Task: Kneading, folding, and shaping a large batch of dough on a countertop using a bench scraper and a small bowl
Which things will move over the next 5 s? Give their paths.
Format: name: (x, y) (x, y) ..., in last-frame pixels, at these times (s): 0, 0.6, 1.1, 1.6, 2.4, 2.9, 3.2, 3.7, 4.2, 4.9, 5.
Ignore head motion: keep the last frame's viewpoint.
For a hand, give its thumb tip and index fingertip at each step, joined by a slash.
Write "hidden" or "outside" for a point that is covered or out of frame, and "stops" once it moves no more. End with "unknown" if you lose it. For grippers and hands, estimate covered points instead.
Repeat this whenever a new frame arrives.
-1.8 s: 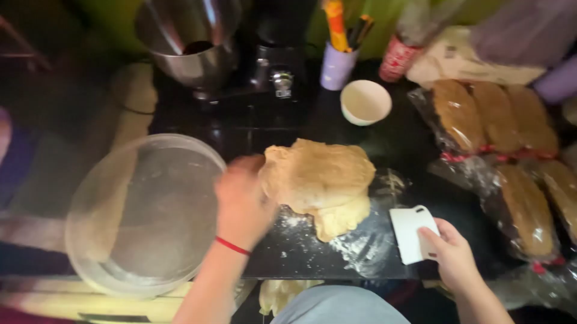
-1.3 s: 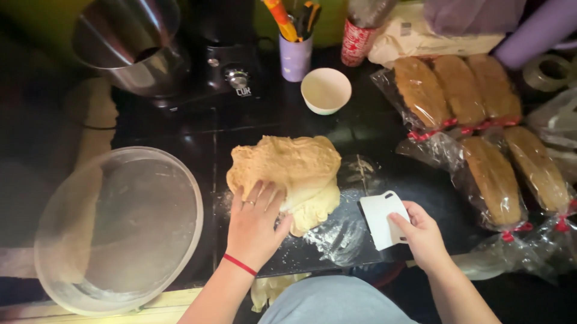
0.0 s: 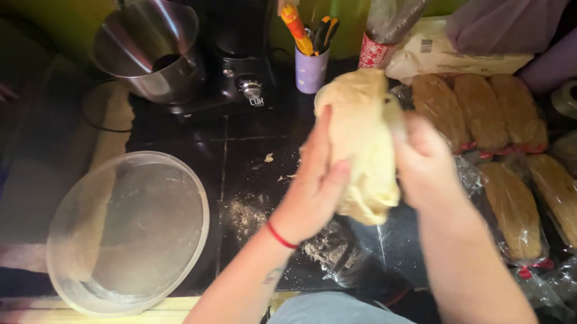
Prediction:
large lump of pale dough: (359, 144) (308, 203) (331, 205) (336, 209) (300, 208) (305, 213) (283, 207) (280, 208) (277, 213) (271, 190) (272, 188)
white plastic bench scraper: (393, 117) (347, 165) (405, 213) (398, 204) (272, 232) (366, 235) (313, 216) (319, 215) (333, 272) (291, 173) (299, 179)
left hand: (347, 160)/(326, 109) (283, 196)/(258, 188) (324, 215)/(320, 204) (333, 248)/(322, 178) (262, 227)/(249, 201) (301, 249)/(290, 216) (273, 260)/(256, 224) (271, 233)/(264, 202) (249, 217)/(250, 196) (249, 241)/(244, 211) (274, 241)/(263, 202)
right hand: (389, 123)/(383, 124) (354, 162)/(361, 156) (414, 211)/(416, 207) (409, 202)/(408, 199) (293, 243)/(281, 238) (374, 232)/(379, 239) (318, 215)/(327, 221) (328, 226)/(334, 214) (343, 281)/(338, 278) (303, 174)/(314, 175) (307, 175)/(322, 179)

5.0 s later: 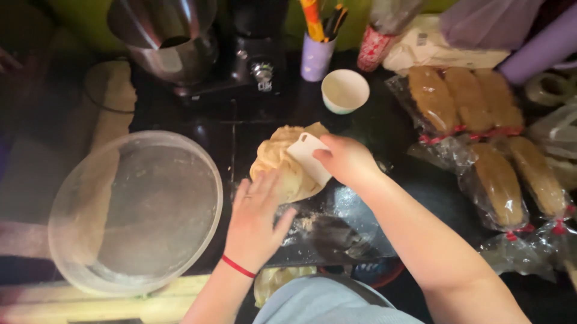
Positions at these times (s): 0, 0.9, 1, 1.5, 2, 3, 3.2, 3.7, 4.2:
large lump of pale dough: (285, 165) (295, 168) (292, 167) (305, 169) (299, 166) (287, 179) (287, 184) stops
white plastic bench scraper: (310, 157) (409, 198) (410, 201) (411, 201) (324, 151) (360, 158) (386, 182) (399, 206) (372, 217)
left hand: (294, 210)/(282, 173) (338, 145)/(324, 125) (335, 153)/(319, 121) (309, 165)/(298, 138) (316, 216)/(287, 174) (321, 240)/(302, 194) (313, 255)/(294, 206) (330, 219)/(311, 195) (354, 217)/(351, 222)
right hand: (318, 152)/(332, 156) (416, 199)/(419, 198) (417, 202)/(420, 200) (419, 201)/(417, 203) (333, 145)/(336, 145) (373, 161)/(367, 152) (397, 184)/(394, 177) (412, 204)/(407, 196) (387, 215)/(377, 206)

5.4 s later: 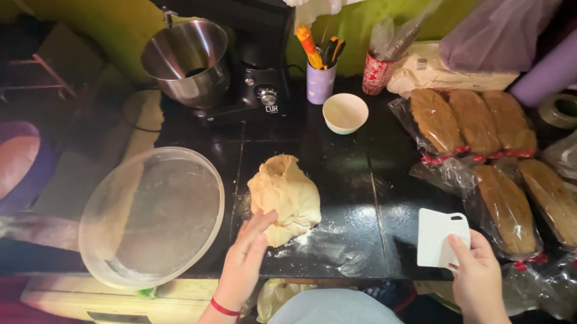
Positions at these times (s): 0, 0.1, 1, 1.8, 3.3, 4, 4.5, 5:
large lump of pale dough: (284, 198) (284, 198) (284, 198) (284, 198) (293, 209) (351, 214) (359, 226) (359, 226)
white plastic bench scraper: (442, 238) (443, 241) (401, 200) (264, 156) (235, 183) (352, 205) (368, 154) (308, 153)
left hand: (264, 235)/(278, 216) (253, 230)/(278, 217) (273, 244)/(252, 210) (267, 244)/(236, 215) (260, 248)/(235, 218) (265, 246)/(237, 219) (270, 243)/(244, 214) (268, 242)/(242, 215)
right hand: (454, 237)/(453, 229) (456, 239)/(454, 231) (408, 204)/(413, 180) (275, 156)/(256, 145) (243, 175)/(241, 179) (361, 191)/(350, 210) (379, 153)/(379, 134) (311, 152)/(315, 144)

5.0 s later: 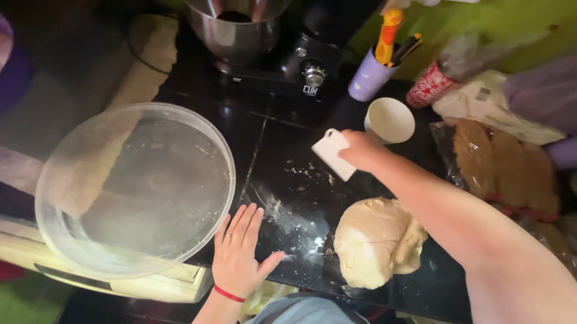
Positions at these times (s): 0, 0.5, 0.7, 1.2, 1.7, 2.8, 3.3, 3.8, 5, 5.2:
white plastic bench scraper: (334, 153) (298, 176) (313, 165) (295, 192) (325, 228) (454, 236) (492, 254) (447, 262) (431, 258) (434, 257)
left hand: (286, 251)/(261, 212) (285, 251)/(259, 212) (285, 252)/(260, 212) (274, 245)/(258, 215) (276, 248)/(258, 217) (435, 226)/(431, 219) (400, 242)/(393, 235) (394, 241)/(395, 233) (391, 185)/(395, 184) (383, 131)/(390, 130)
right hand: (340, 153)/(344, 145) (308, 174)/(298, 169) (326, 166)/(321, 161) (306, 191)/(308, 189) (346, 215)/(334, 221) (457, 241)/(465, 236) (490, 258)/(505, 252) (450, 267)/(459, 262) (433, 265)/(455, 261) (440, 267)/(452, 261)

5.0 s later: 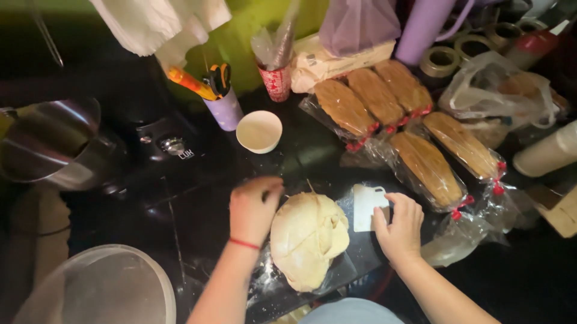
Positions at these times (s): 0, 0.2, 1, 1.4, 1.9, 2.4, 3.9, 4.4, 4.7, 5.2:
large lump of pale dough: (308, 239) (308, 239) (308, 239) (308, 239) (308, 239) (308, 239) (301, 221) (302, 220) (273, 220) (276, 221)
white plastic bench scraper: (370, 208) (371, 205) (372, 204) (370, 203) (371, 201) (371, 201) (357, 204) (346, 218) (294, 199) (346, 199)
left hand: (279, 185)/(283, 181) (259, 142)/(266, 137) (263, 134)/(262, 130) (232, 194)/(242, 188) (249, 259)/(240, 231) (261, 257)/(253, 227) (277, 221)/(273, 220) (281, 229)/(279, 228) (260, 229)/(256, 226) (246, 225)/(242, 223)
right hand: (375, 212)/(387, 197) (379, 210)/(385, 198) (379, 210)/(383, 201) (377, 210)/(380, 202) (378, 209)/(381, 204) (378, 208)/(380, 204) (351, 216)/(374, 185) (352, 217)/(358, 196) (294, 209)/(292, 183) (357, 201)/(360, 169)

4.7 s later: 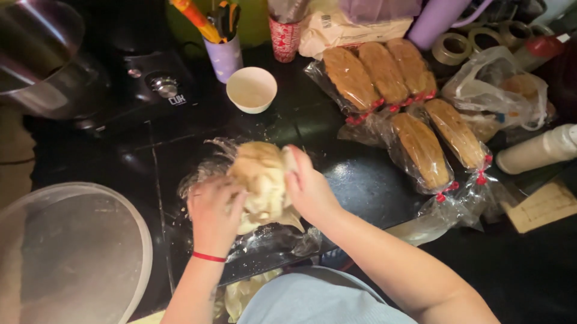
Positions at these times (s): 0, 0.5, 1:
white plastic bench scraper: (289, 164) (344, 170) (311, 208)
left hand: (247, 191)/(244, 188) (234, 185)/(229, 183) (227, 194)/(218, 192)
right hand: (288, 174)/(289, 148) (355, 173)/(362, 142) (318, 206)/(324, 183)

